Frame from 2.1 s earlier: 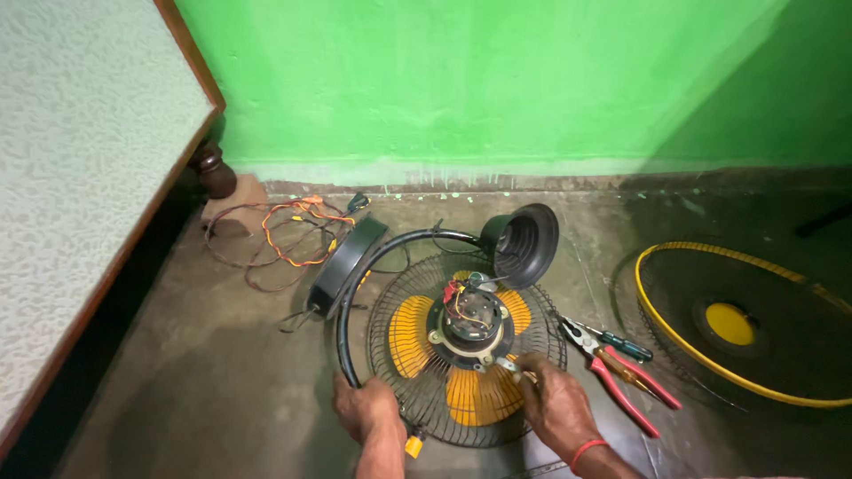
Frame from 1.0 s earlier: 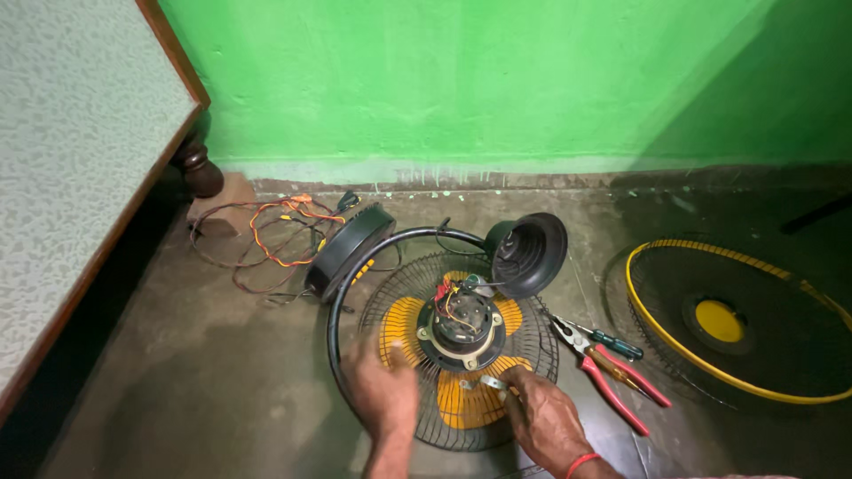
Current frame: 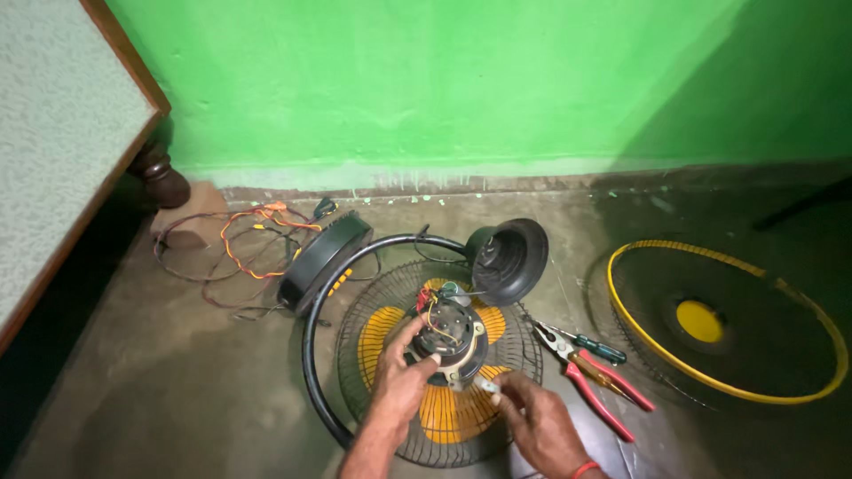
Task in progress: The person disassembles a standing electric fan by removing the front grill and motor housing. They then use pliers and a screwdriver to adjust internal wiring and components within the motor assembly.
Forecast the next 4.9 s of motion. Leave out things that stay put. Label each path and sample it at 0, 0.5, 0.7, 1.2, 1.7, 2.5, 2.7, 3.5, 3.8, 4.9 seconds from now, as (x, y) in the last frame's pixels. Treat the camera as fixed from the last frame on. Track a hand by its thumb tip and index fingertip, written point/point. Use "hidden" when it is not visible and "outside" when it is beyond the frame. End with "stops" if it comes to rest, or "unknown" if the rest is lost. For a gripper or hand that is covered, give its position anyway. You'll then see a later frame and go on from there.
small silver metal bracket: (486, 385) (484, 327) (475, 325) (458, 322) (451, 318) stops
left hand: (437, 364)/(428, 318) (439, 371)/(430, 322) (436, 373)/(432, 318) (423, 366)/(424, 320) (425, 363)/(432, 320) (426, 365)/(434, 321) (428, 364)/(435, 319) (424, 367)/(433, 321) (425, 368)/(434, 321) (420, 343)/(421, 332)
right hand: (498, 400)/(498, 387) (499, 340)/(501, 325) (492, 335)/(492, 321) (477, 330)/(475, 314) (470, 327)/(467, 311) (471, 328)/(467, 313) (470, 328)/(466, 313) (470, 329)/(463, 318) (470, 331)/(462, 319) (486, 338)/(489, 321)

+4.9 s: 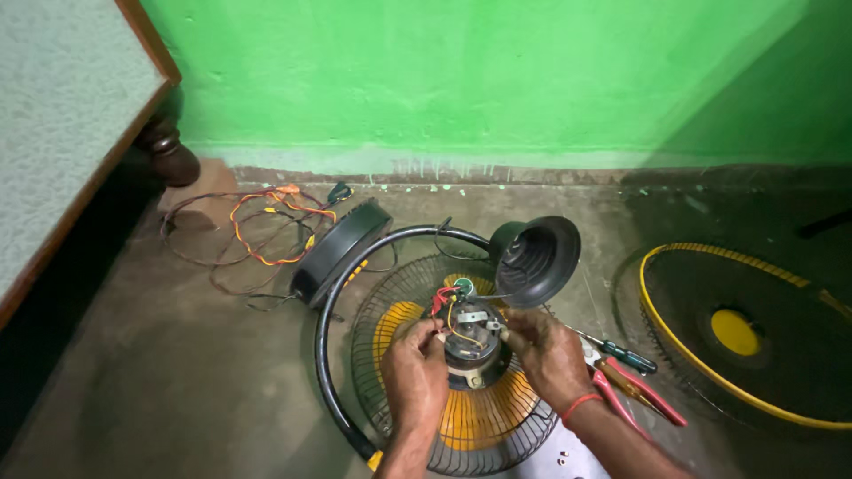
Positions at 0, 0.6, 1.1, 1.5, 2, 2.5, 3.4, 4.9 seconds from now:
left hand: (437, 337)/(439, 326) (438, 338)/(439, 328) (438, 337)/(439, 329) (438, 340)/(439, 330) (437, 340)/(438, 330) (444, 355)/(439, 330) (487, 418)/(451, 339) (491, 422)/(458, 356)
right hand: (506, 335)/(510, 317) (504, 327)/(501, 321) (501, 324)/(501, 314) (502, 329)/(501, 318) (506, 330)/(501, 318) (515, 355)/(502, 318) (584, 389)/(580, 374) (588, 425)/(586, 415)

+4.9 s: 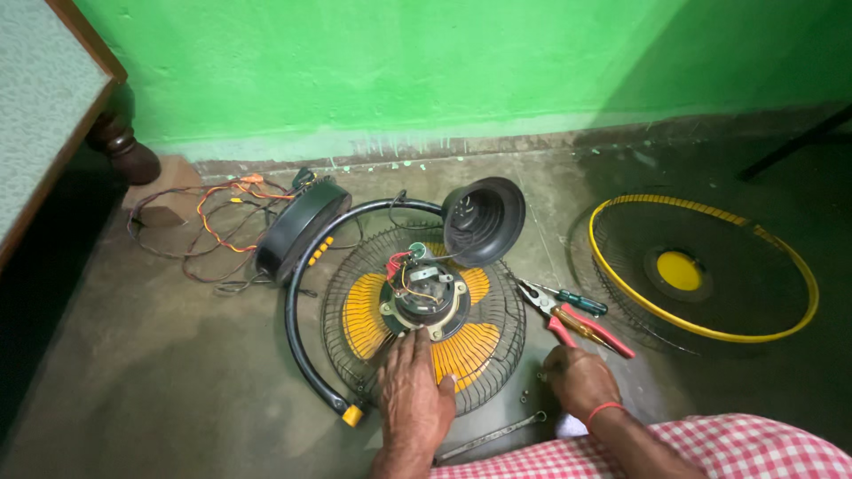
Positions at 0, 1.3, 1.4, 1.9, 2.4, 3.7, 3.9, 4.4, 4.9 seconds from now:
left hand: (453, 380)/(419, 322) (448, 370)/(413, 322) (448, 366)/(411, 318) (434, 343)/(390, 301) (437, 341)/(388, 295) stops
right hand: (550, 375)/(549, 367) (545, 362)/(548, 353) (544, 359)/(544, 348) (507, 313)/(506, 302) (455, 286)/(452, 273) stops

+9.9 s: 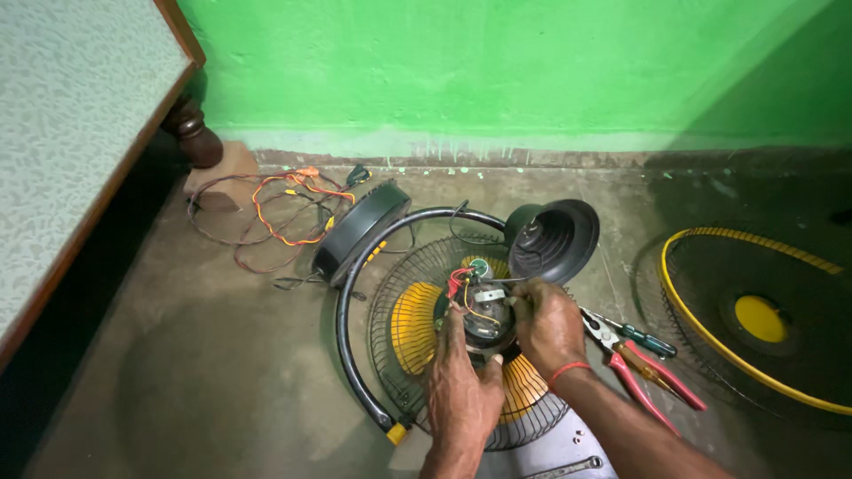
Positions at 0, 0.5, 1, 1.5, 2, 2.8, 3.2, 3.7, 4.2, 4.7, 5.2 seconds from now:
left hand: (497, 360)/(450, 307) (497, 360)/(450, 307) (497, 361)/(449, 307) (498, 366)/(447, 309) (502, 389)/(457, 319) (503, 398)/(469, 334) (504, 398)/(468, 335) (504, 397)/(468, 335) (500, 381)/(478, 337) (515, 380)/(525, 363) (507, 370)/(510, 363)
right hand: (516, 300)/(518, 292) (520, 301)/(516, 292) (519, 303)/(518, 293) (525, 317)/(518, 298) (582, 355)/(578, 345) (592, 409)/(581, 408) (586, 412)/(575, 411) (584, 404)/(586, 402) (581, 370)/(576, 360) (521, 374)/(521, 363) (517, 371)/(511, 361)

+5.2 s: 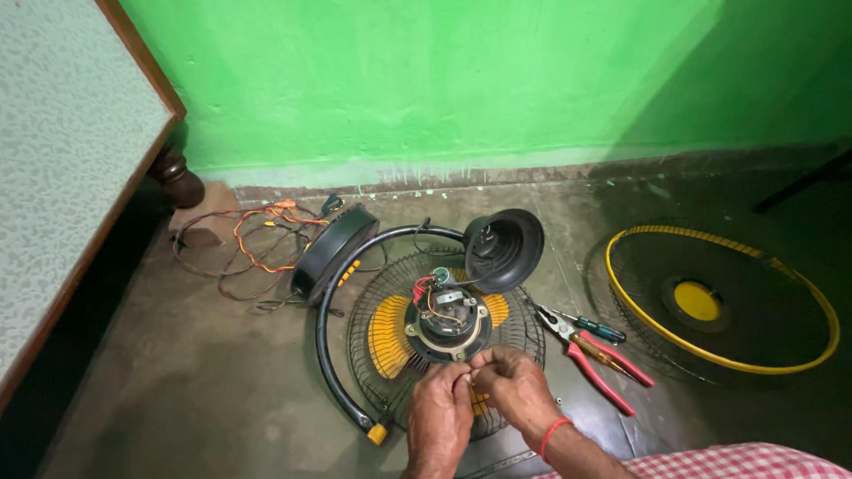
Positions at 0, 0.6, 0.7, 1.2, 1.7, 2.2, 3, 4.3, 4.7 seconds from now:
left hand: (463, 376)/(467, 369) (442, 371)/(442, 361) (440, 371)/(439, 360) (430, 366)/(430, 357) (410, 335)/(411, 325) (412, 321)/(410, 312) (416, 321)/(414, 314) stops
right hand: (476, 376)/(471, 368) (477, 347)/(459, 311) (476, 346)/(456, 309) (468, 349)/(446, 310) (477, 361)/(458, 312) stops

